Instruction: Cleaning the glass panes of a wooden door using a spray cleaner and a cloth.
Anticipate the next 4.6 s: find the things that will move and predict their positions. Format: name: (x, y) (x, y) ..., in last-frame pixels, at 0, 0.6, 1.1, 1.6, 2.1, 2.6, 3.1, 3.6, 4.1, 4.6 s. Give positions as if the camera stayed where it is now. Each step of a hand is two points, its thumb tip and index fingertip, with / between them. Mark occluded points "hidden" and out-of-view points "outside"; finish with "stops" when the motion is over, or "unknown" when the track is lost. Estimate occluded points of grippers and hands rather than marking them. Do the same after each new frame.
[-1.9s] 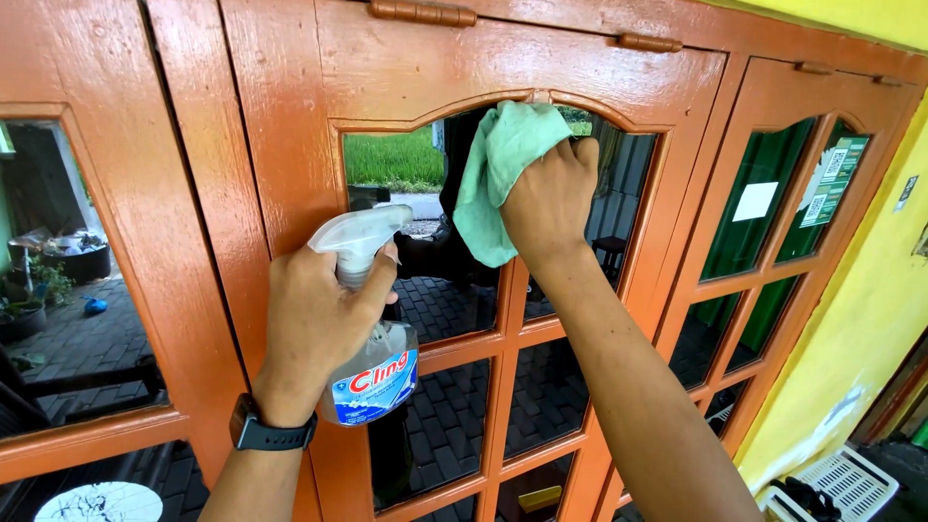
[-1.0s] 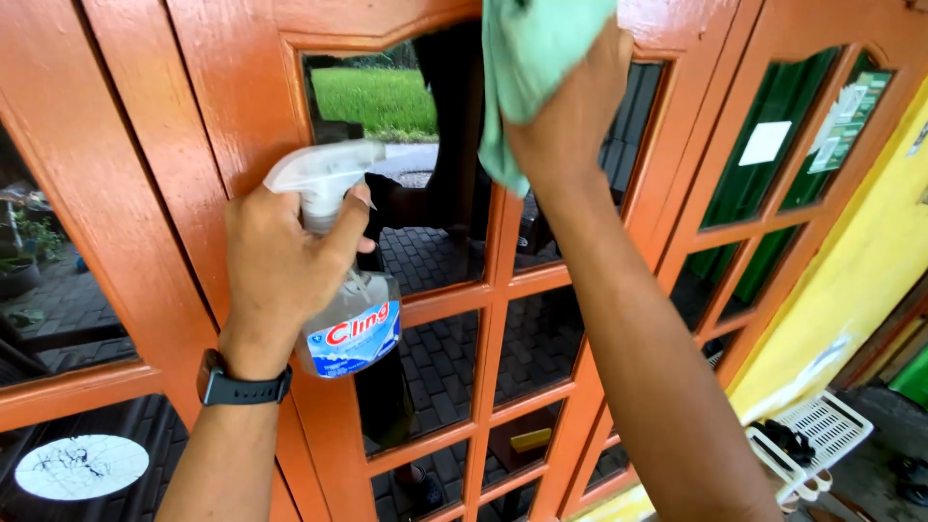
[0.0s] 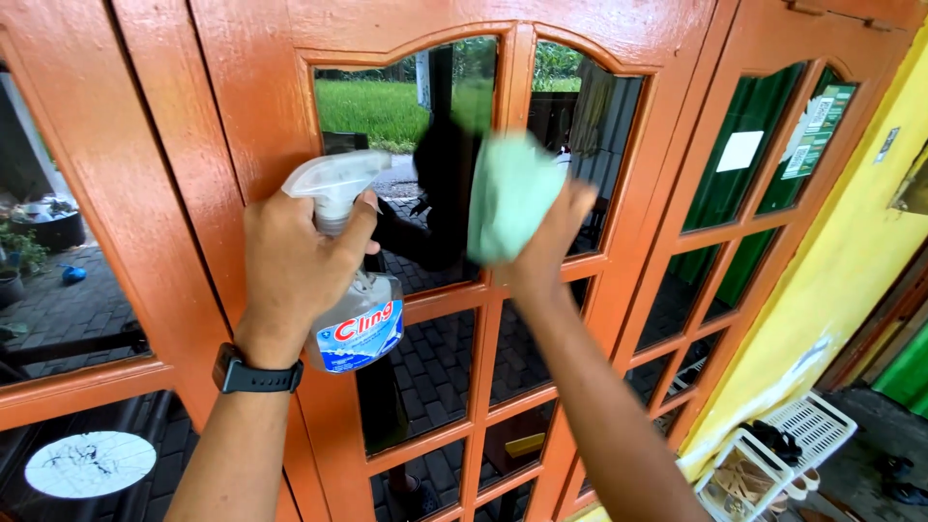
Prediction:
clear Cling spray bottle: (349, 271) (331, 274) (361, 271) (365, 245) (372, 320) (332, 428) (265, 293) (245, 271) stops
mint green cloth: (512, 196) (478, 268) (467, 297) (466, 309) (460, 307) (361, 294) (346, 212) (318, 132) (349, 290) (318, 101)
left hand: (371, 194)/(372, 166) (354, 200)/(348, 161) (376, 168)/(335, 157) (370, 142)/(325, 142) (367, 239)/(329, 243) (315, 357)/(290, 352) (265, 217)/(256, 169) (236, 189)/(241, 185) (221, 200)/(229, 188) (219, 198)/(235, 206)
right hand: (515, 185)/(529, 173) (474, 262)/(476, 238) (444, 301)/(446, 279) (444, 310)/(455, 287) (431, 313)/(443, 292) (369, 312)/(373, 302) (366, 252)/(375, 239) (330, 153)/(333, 118) (355, 301)/(356, 270) (329, 112)/(334, 104)

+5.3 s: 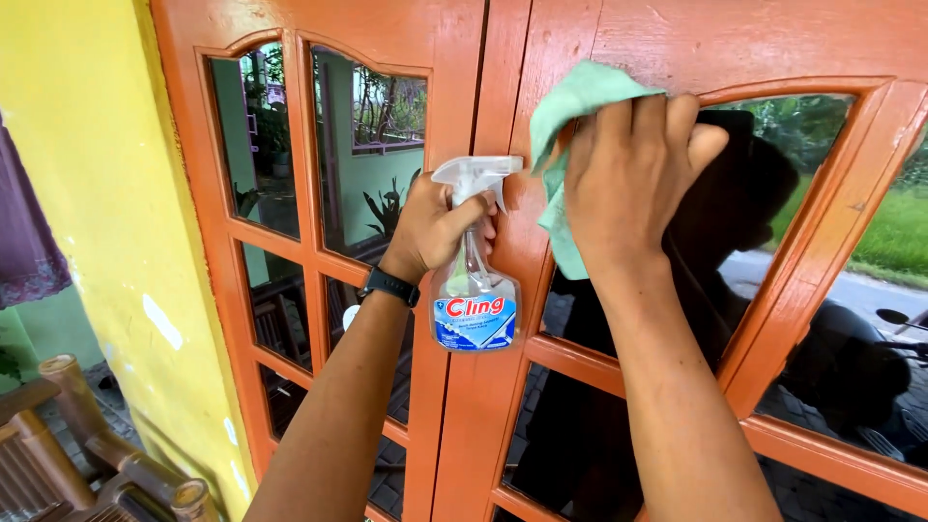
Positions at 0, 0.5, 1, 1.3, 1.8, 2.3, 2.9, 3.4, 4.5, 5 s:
mint green cloth: (577, 130) (543, 332) (581, 181) (542, 290) (587, 139) (550, 279) (598, 113) (547, 325) (553, 281) (570, 226)
right hand: (599, 127)/(604, 131) (533, 336)/(548, 320) (576, 209)/(577, 181) (531, 317)/(542, 285) (588, 165)/(595, 128) (537, 295)/(549, 269) (589, 142)/(597, 105) (523, 339)/(530, 309) (531, 293)/(549, 277) (561, 221)/(569, 216)

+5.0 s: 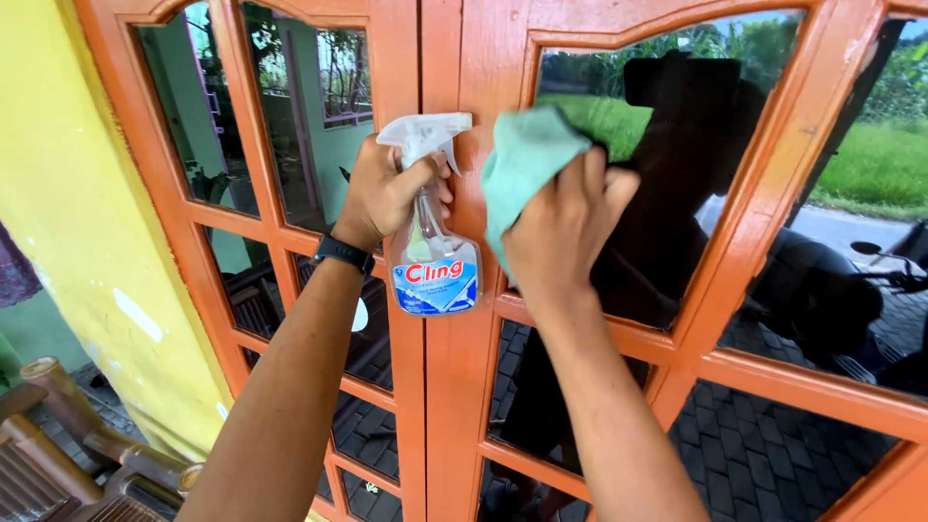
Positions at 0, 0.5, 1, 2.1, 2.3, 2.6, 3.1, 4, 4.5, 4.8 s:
mint green cloth: (528, 171) (525, 195) (521, 254) (583, 175) (546, 34) (527, 155) (557, 222) (504, 272) (524, 38) (523, 173)
left hand: (436, 159)/(443, 171) (442, 163)/(451, 165) (445, 176)/(459, 167) (429, 172)/(444, 168) (427, 173)/(442, 172) (433, 174)/(447, 171) (437, 170)/(451, 172) (432, 175)/(448, 171) (442, 173)/(454, 169) (439, 179)/(450, 178)
right hand: (518, 166)/(525, 160) (522, 194)/(513, 156) (512, 252)/(519, 226) (558, 193)/(573, 173) (536, 63)/(540, 41) (508, 178)/(519, 145) (545, 246)/(541, 225) (502, 292)/(506, 276) (535, 91)/(537, 44) (502, 190)/(520, 155)

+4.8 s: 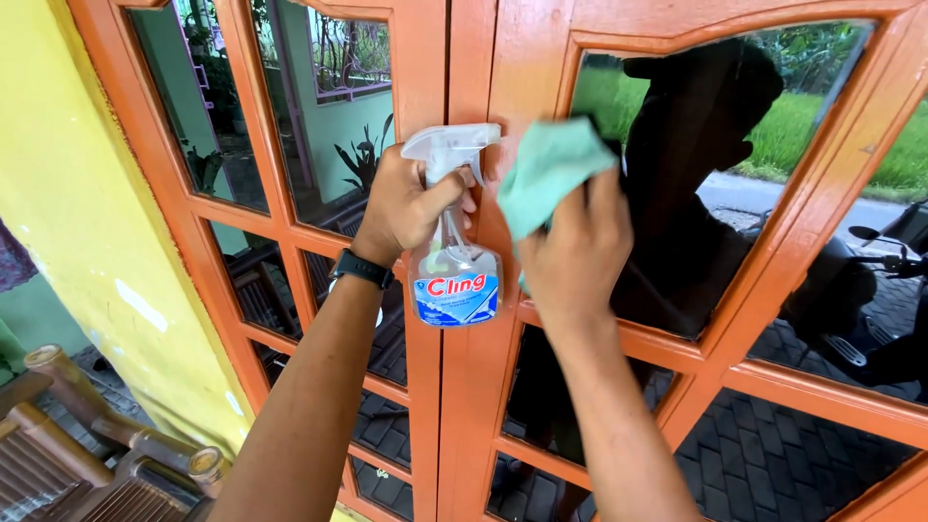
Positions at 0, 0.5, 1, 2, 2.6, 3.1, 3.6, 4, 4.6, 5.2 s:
mint green cloth: (551, 174) (571, 185) (553, 142) (574, 79) (564, 152) (567, 143) (577, 230) (575, 77) (534, 273) (567, 110)
right hand: (528, 192)/(550, 156) (555, 209)/(557, 189) (531, 175)/(542, 146) (540, 85)/(565, 47) (547, 158)/(557, 124) (554, 150)/(586, 108) (555, 247)/(562, 207) (565, 123)/(566, 86) (526, 296)/(516, 271) (540, 144)/(549, 109)

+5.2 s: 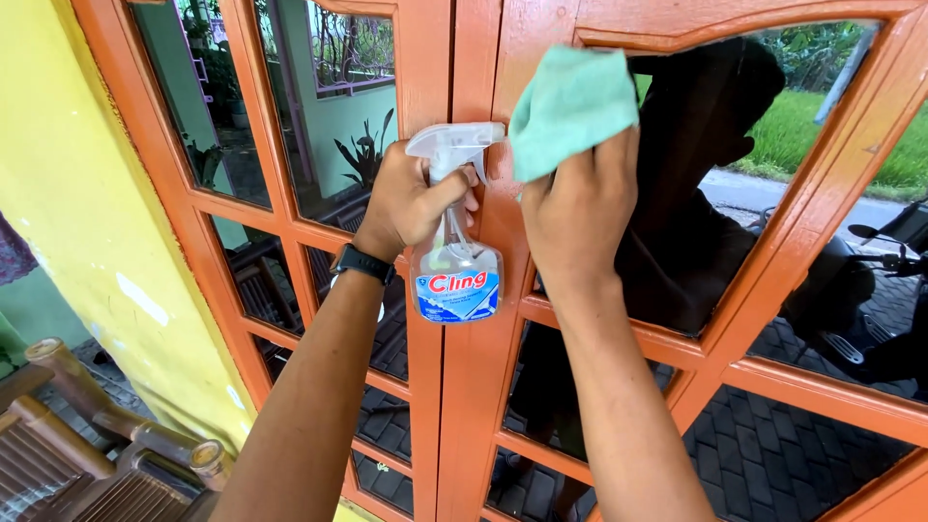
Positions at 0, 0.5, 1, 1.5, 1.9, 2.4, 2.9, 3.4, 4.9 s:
mint green cloth: (571, 110) (571, 237) (558, 145) (575, 207) (571, 81) (546, 270) (586, 91) (546, 281) (588, 97)
right hand: (544, 144)/(553, 109) (547, 256)/(551, 236) (537, 176)/(547, 137) (546, 230)/(554, 199) (534, 123)/(551, 72) (525, 293)/(535, 250) (563, 110)/(580, 62) (522, 303)/(535, 279) (554, 126)/(568, 95)

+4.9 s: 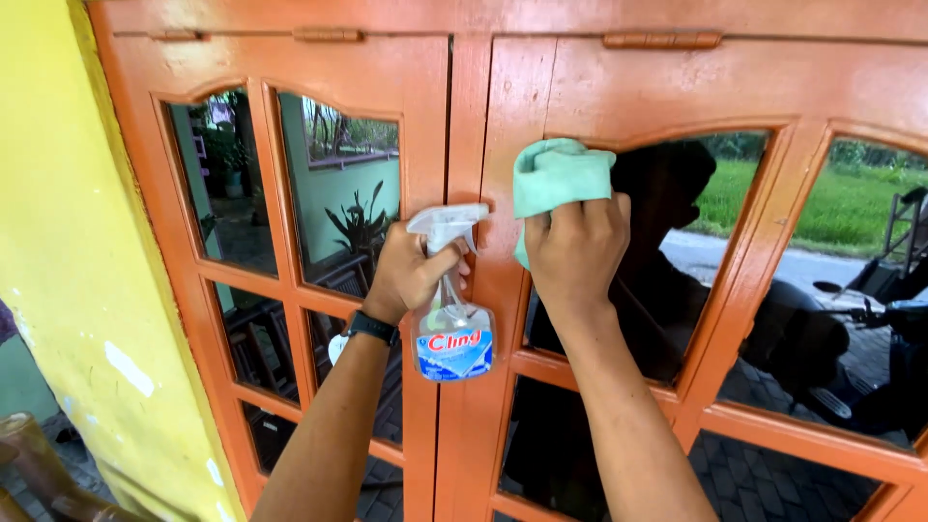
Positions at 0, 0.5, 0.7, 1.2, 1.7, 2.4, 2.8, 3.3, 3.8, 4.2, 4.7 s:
clear Cling spray bottle: (451, 300) (454, 300) (456, 296) (449, 302) (448, 299) (408, 306) (404, 320) (443, 299) (434, 318) (436, 326) (449, 318)
mint green cloth: (558, 180) (558, 322) (593, 161) (516, 346) (541, 167) (535, 212) (551, 215) (591, 204) (502, 329) (520, 116) (528, 346)
left hand: (455, 249)/(472, 227) (457, 250)/(471, 242) (460, 245)/(471, 244) (456, 254)/(469, 245) (452, 249)/(464, 245) (432, 249)/(436, 221) (437, 245)/(443, 245) (484, 239)/(481, 202) (453, 273)/(467, 233) (443, 283)/(462, 258) (457, 267)/(483, 244)
right hand: (533, 202)/(542, 179) (535, 323)/(540, 292) (554, 173)/(559, 145) (497, 356)/(496, 329) (520, 186)/(523, 160) (507, 246)/(508, 211) (538, 237)/(541, 210) (549, 216)/(560, 180) (488, 340)/(499, 323) (518, 164)/(526, 151) (517, 376)/(514, 347)

